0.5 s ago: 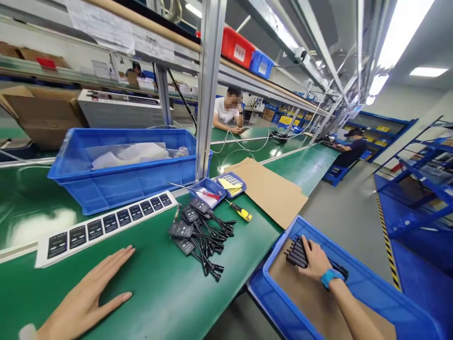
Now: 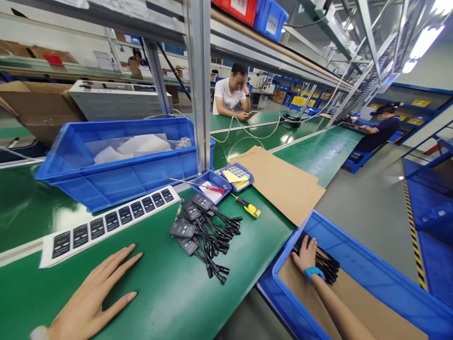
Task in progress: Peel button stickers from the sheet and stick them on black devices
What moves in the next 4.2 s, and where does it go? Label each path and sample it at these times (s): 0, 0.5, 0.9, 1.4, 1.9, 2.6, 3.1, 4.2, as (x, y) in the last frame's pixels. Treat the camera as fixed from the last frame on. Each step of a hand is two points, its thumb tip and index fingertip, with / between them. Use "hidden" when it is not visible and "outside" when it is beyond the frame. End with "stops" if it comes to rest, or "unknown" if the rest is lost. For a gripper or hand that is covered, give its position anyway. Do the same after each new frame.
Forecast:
bunch of black cabled devices: (191, 232) (191, 232) (179, 265) (161, 282) (162, 285) (146, 297) (144, 295) (125, 302)
small bunch of black cabled devices: (202, 204) (202, 204) (202, 204) (202, 204) (202, 204) (202, 204) (202, 204) (203, 213)
left hand: (134, 293)/(143, 258) (175, 244)/(183, 226) (132, 306)/(148, 283) (135, 319)/(151, 267) (132, 328)/(149, 281) outside/(149, 265) (134, 337)/(146, 276) outside/(156, 261)
right hand: (296, 253)/(308, 238) (256, 231)/(255, 224) (188, 258)/(194, 259) (172, 288)/(172, 286) (190, 260)/(194, 259) (166, 284)/(170, 262) (160, 284)/(169, 265) (205, 219)/(213, 207)

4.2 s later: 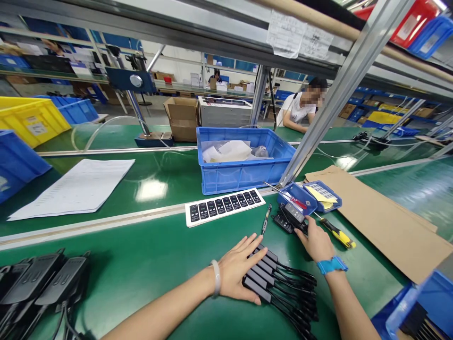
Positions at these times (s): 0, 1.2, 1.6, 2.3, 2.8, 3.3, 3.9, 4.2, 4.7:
bunch of black cabled devices: (264, 274) (263, 269) outside (407, 337) (404, 330) stops
small bunch of black cabled devices: (290, 219) (287, 219) (287, 219) (287, 219) (287, 219) (286, 224) (293, 263) (290, 276) (312, 285)
left hand: (259, 315)/(269, 249) (246, 267)/(247, 223) (252, 278)/(258, 236) (259, 271)/(267, 237) (257, 278)/(262, 236) (272, 272)/(277, 244) (290, 279)/(284, 267) (289, 296)/(290, 256) (287, 298)/(283, 241)
right hand: (299, 226)/(304, 217) (262, 293)/(270, 240) outside/(404, 261) outside/(405, 318) unknown

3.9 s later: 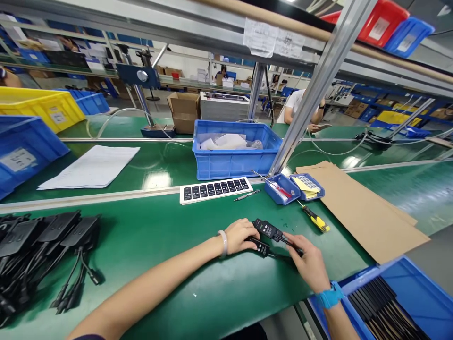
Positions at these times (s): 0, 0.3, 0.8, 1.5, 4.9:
small bunch of black cabled devices: (266, 238) (261, 248) (277, 254) (359, 317) hidden
left hand: (260, 248)/(258, 240) (256, 260)/(263, 231) (253, 260)/(255, 216) unknown
right hand: (287, 244)/(280, 234) (287, 256)/(275, 247) (278, 261)/(275, 239) (357, 331)/(348, 306) (227, 202)/(226, 202)

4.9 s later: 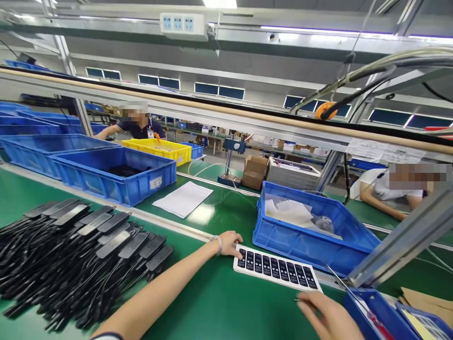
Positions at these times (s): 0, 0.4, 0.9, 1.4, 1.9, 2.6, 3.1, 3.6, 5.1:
sheet of black button stickers: (276, 268) (271, 262) (255, 312) (251, 319) (239, 316) (224, 310) (231, 311) (230, 308) (227, 308)
pen: (306, 300) (317, 302) stops
left hand: (239, 257)/(241, 245) (242, 244)/(241, 240) (202, 315)/(199, 315) (199, 308)/(199, 312) (195, 310)/(195, 312) (213, 323)/(202, 310) (205, 318)/(207, 303) (238, 316)/(232, 307) (247, 324)/(238, 312)
right hand: (296, 301)/(292, 298) (262, 256)/(262, 246) (241, 321)/(234, 329) (229, 315)/(229, 326) (214, 314)/(214, 326) (224, 319)/(222, 328) (232, 314)/(237, 322) (253, 313)/(251, 325) (265, 317)/(266, 326)

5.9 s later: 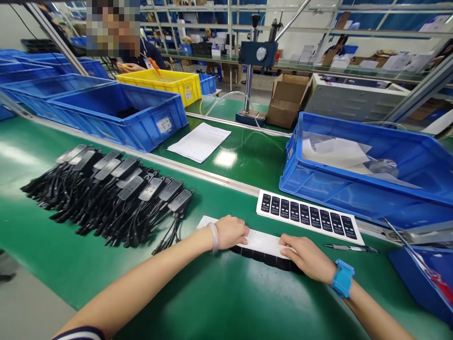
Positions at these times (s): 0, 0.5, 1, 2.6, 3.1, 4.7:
sheet of black button stickers: (255, 243) (255, 245) (252, 243) (244, 192) stops
black device with cables: (180, 199) (180, 199) (180, 199) (188, 202) (228, 231) (240, 240)
black button sticker: hidden hidden hidden hidden (245, 231) (239, 241)
left hand: (246, 242)/(242, 240) (227, 235)/(226, 232) (213, 231)/(218, 223) (185, 208)/(185, 202) (237, 245)/(237, 227) (243, 251)/(249, 230)

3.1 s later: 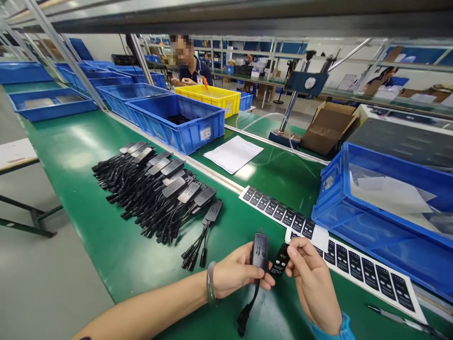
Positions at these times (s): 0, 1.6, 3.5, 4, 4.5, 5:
black device with cables: (260, 254) (272, 268) hidden hidden hidden hidden
black device with cables: (213, 211) (213, 211) (213, 211) (213, 211) (208, 208) (262, 245)
black button sticker: (281, 260) (272, 269) hidden hidden hidden hidden
black button sticker: (309, 228) (309, 228) (309, 228) (317, 232) (355, 229) (288, 248)
left hand: (275, 275)/(270, 253) (278, 284)/(283, 260) (259, 249)/(264, 224) (261, 233)/(259, 212) (216, 215)/(214, 198) (274, 259)/(269, 251)
right hand: (289, 246)/(288, 250) (277, 254)/(279, 256) (332, 267)/(326, 251) (312, 221)/(310, 224) (379, 230)/(373, 228) (299, 236)/(296, 237)

